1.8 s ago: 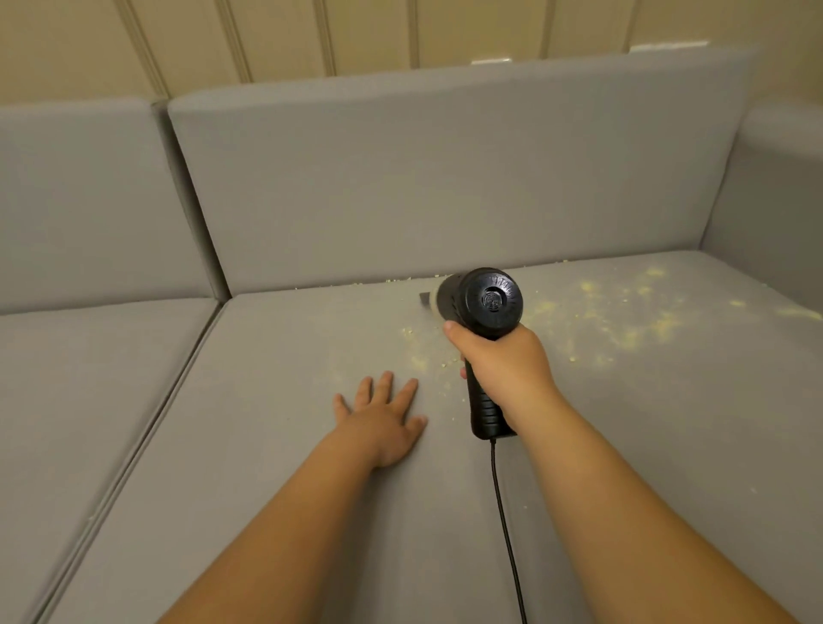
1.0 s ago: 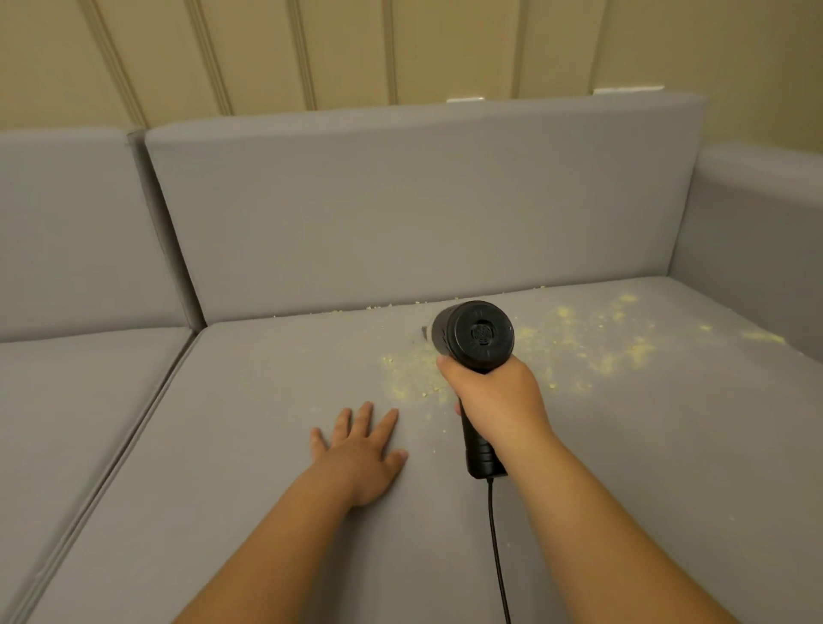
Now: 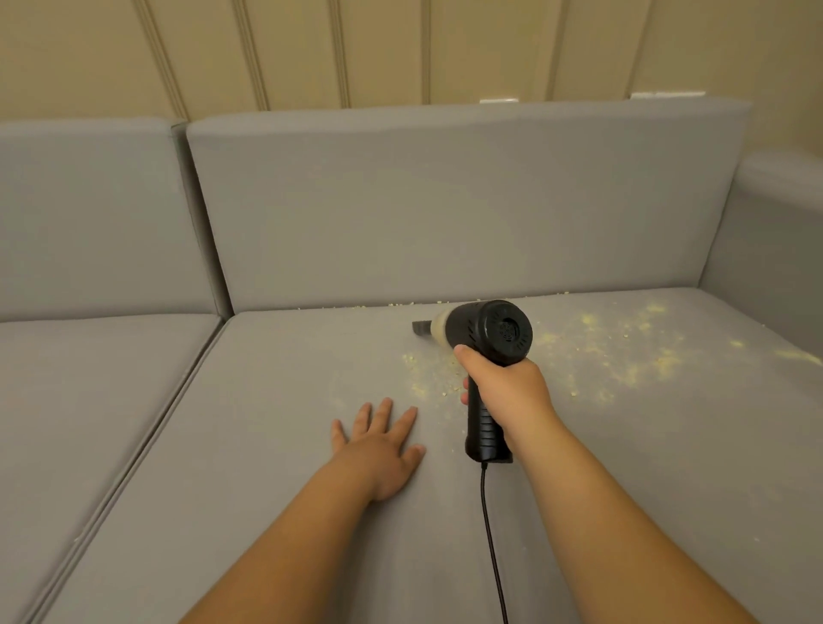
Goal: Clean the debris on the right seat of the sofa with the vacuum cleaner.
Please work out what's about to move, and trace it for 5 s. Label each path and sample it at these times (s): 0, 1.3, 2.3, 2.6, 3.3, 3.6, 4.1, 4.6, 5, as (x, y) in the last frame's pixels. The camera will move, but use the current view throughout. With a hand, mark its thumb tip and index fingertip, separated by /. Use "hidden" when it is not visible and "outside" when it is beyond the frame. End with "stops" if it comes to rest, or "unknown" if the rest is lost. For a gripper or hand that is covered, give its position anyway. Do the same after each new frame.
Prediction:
black handheld vacuum cleaner: (487, 342) (495, 389) (536, 382) (541, 430) (563, 411) (565, 416) (546, 418) (546, 421) (539, 425)
left hand: (421, 441)/(413, 403) (408, 489)/(398, 443) (411, 491)/(401, 443) stops
right hand: (458, 350)/(464, 363) (464, 405)/(477, 422) (505, 403)/(516, 412) (504, 460)/(519, 468) (528, 438)/(539, 451) (531, 442)/(546, 463) (514, 448)/(529, 466) (515, 453)/(529, 471) (511, 459)/(530, 483)

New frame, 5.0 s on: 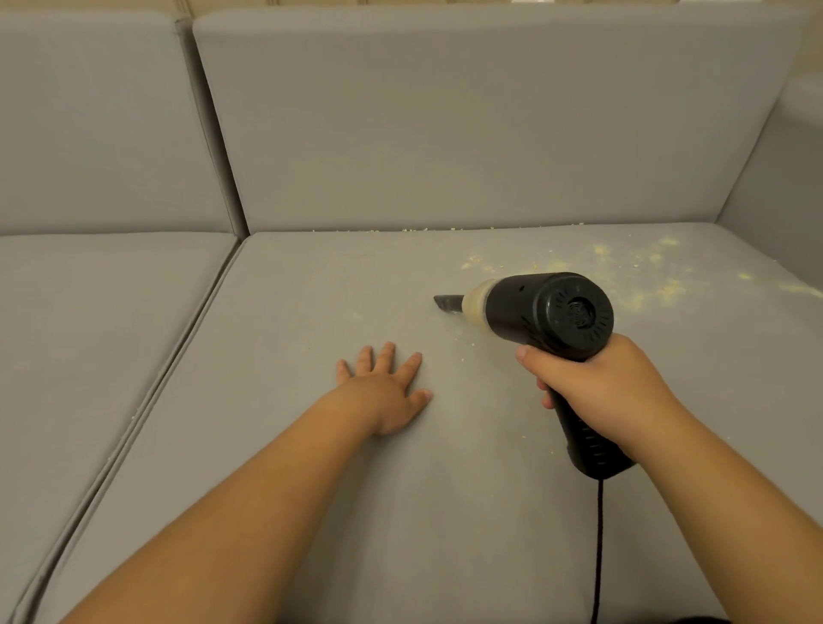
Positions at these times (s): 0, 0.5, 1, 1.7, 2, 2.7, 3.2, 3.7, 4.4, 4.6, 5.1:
black handheld vacuum cleaner: (550, 323) (630, 339) (601, 334) (578, 334) (562, 336) (612, 355) (622, 366) (646, 391) (724, 451) (796, 502) outside
left hand: (429, 387)/(415, 350) (464, 394)/(456, 357) (460, 400)/(451, 362) (458, 402)/(449, 363) (447, 400)/(440, 360) (457, 411)/(449, 369) (458, 428)/(448, 380) (458, 441)/(444, 391) (474, 468)/(461, 412) (475, 472)/(464, 414) (488, 475)/(478, 417)
right hand: (522, 351)/(537, 373) (588, 362)/(596, 375) (566, 363)/(575, 378) (541, 356)/(551, 378) (528, 360)/(534, 375) (577, 377)/(589, 399) (583, 390)/(599, 412) (607, 424)/(620, 436) (654, 490)/(674, 503) (716, 537)/(743, 571) (798, 623)/outside

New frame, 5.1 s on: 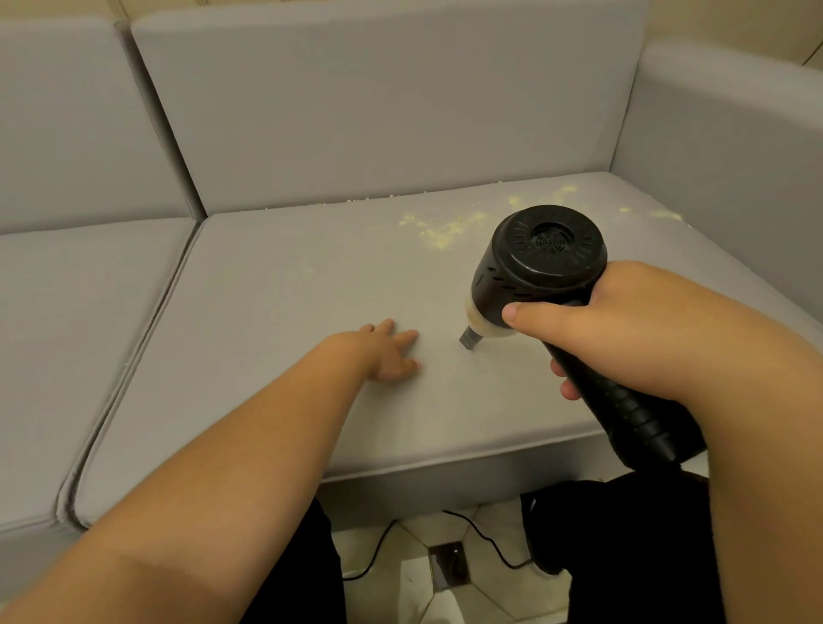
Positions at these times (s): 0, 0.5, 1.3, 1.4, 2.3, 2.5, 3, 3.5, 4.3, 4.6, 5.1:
black handheld vacuum cleaner: (543, 283) (522, 215) (488, 174) (488, 177) (479, 190) (474, 190) (457, 192) (465, 194) (513, 219) (533, 230) (529, 222)
left hand: (417, 363)/(410, 329) (431, 339)/(424, 309) (412, 304)/(404, 280) (414, 304)/(407, 280) (409, 303)/(399, 279) (409, 303)/(398, 279) (410, 305)/(399, 280) (409, 305)/(399, 280) (432, 314)/(424, 290) (436, 324)/(428, 298) (447, 320)/(438, 294)
right hand: (501, 310)/(536, 347) (491, 232)/(504, 243) (470, 195)/(477, 199) (469, 198)/(476, 202) (460, 201)/(465, 206) (454, 200)/(460, 206) (439, 206)/(444, 211) (445, 205)/(453, 215) (494, 240)/(499, 248) (510, 249)/(517, 258) (509, 239)/(514, 248)

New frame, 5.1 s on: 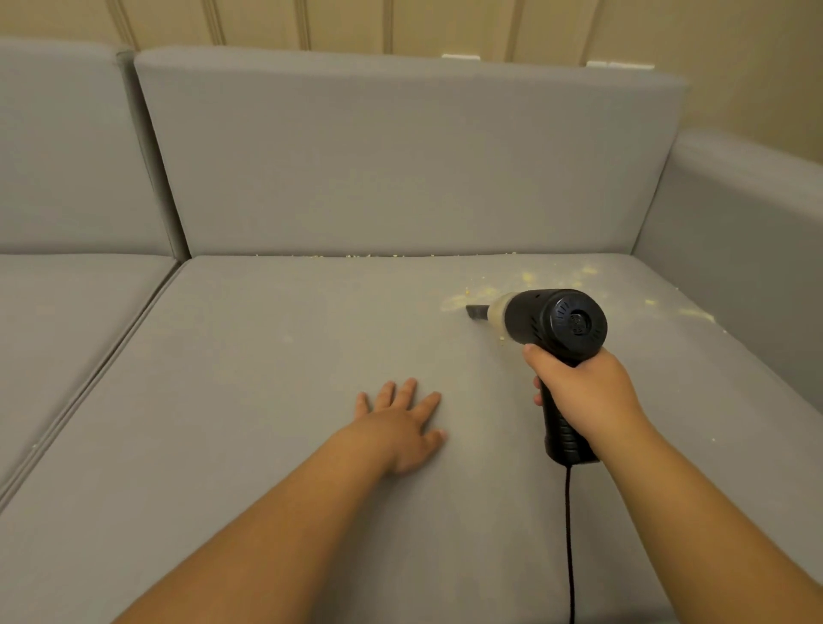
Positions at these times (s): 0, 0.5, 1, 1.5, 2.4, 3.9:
black handheld vacuum cleaner: (557, 333) (565, 326) (556, 319) (399, 334) (343, 338) (557, 308)
left hand: (443, 428)/(435, 388) (450, 417)/(445, 380) (436, 410)/(430, 375) (345, 420)/(333, 384) (290, 427)/(284, 390) (444, 400)/(440, 368)
right hand: (530, 351)/(535, 361) (539, 343)/(544, 352) (528, 335)/(534, 353) (380, 362)/(394, 377) (324, 366)/(339, 363) (528, 318)/(533, 327)

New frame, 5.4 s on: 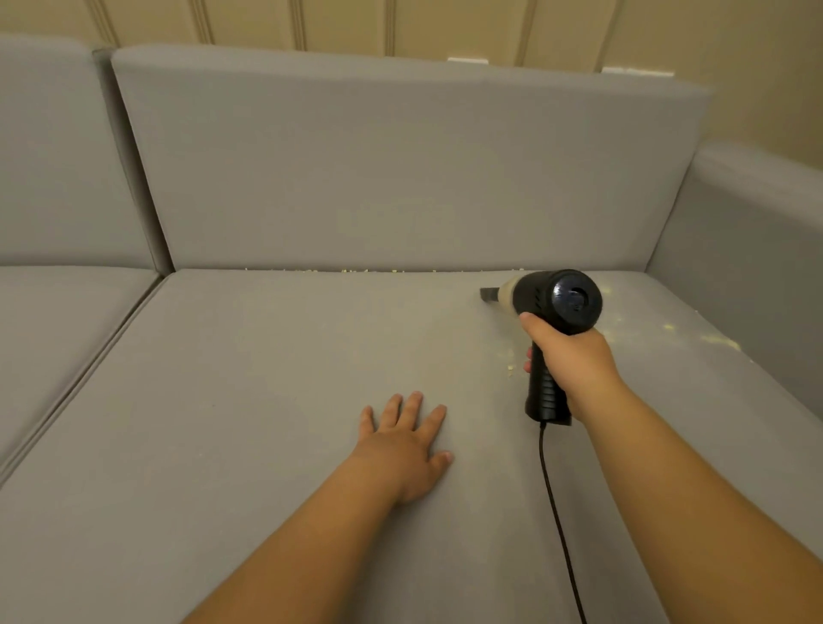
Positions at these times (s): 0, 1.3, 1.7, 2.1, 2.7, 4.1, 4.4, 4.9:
black handheld vacuum cleaner: (556, 311) (634, 374) (646, 399) (623, 409) (716, 445) (715, 444) (717, 444) (677, 458)
left hand: (450, 448)/(440, 401) (451, 448)/(443, 402) (471, 460)/(457, 415) (470, 465)/(456, 419) (518, 483)/(504, 434) (522, 485)/(507, 433) (523, 484)/(508, 433) (492, 499)/(473, 443)
right hand: (522, 320)/(532, 329) (598, 395)/(606, 406) (611, 416)/(619, 430) (593, 432)/(601, 445) (675, 467)/(681, 486) (677, 466)/(679, 483) (680, 468)/(686, 496) (647, 501)/(656, 513)

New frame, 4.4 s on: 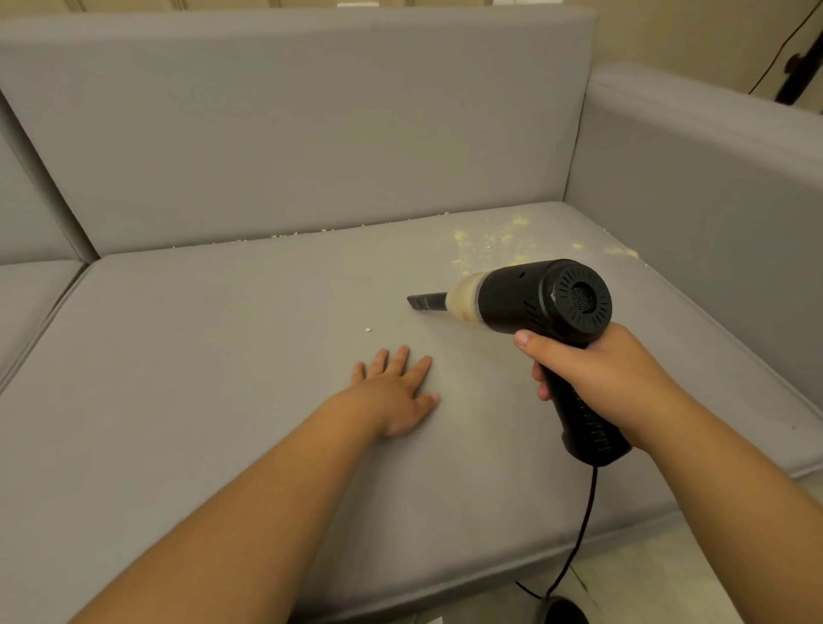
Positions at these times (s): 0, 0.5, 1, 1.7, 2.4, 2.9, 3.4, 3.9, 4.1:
black handheld vacuum cleaner: (545, 311) (511, 326) (518, 324) (573, 312) (633, 338) (819, 462) outside (804, 415) (808, 418)
left hand: (436, 390)/(426, 353) (408, 405)/(395, 366) (406, 412)/(393, 368) (422, 408)/(415, 368) (498, 420)/(489, 379) (565, 476)/(546, 422) stops
right hand: (518, 335)/(529, 358) (488, 362)/(503, 373) (495, 357)/(508, 376) (539, 333)/(557, 349) (594, 367)/(606, 381) (738, 482)/(747, 490) outside (750, 431)/(759, 435) (752, 429)/(763, 436)

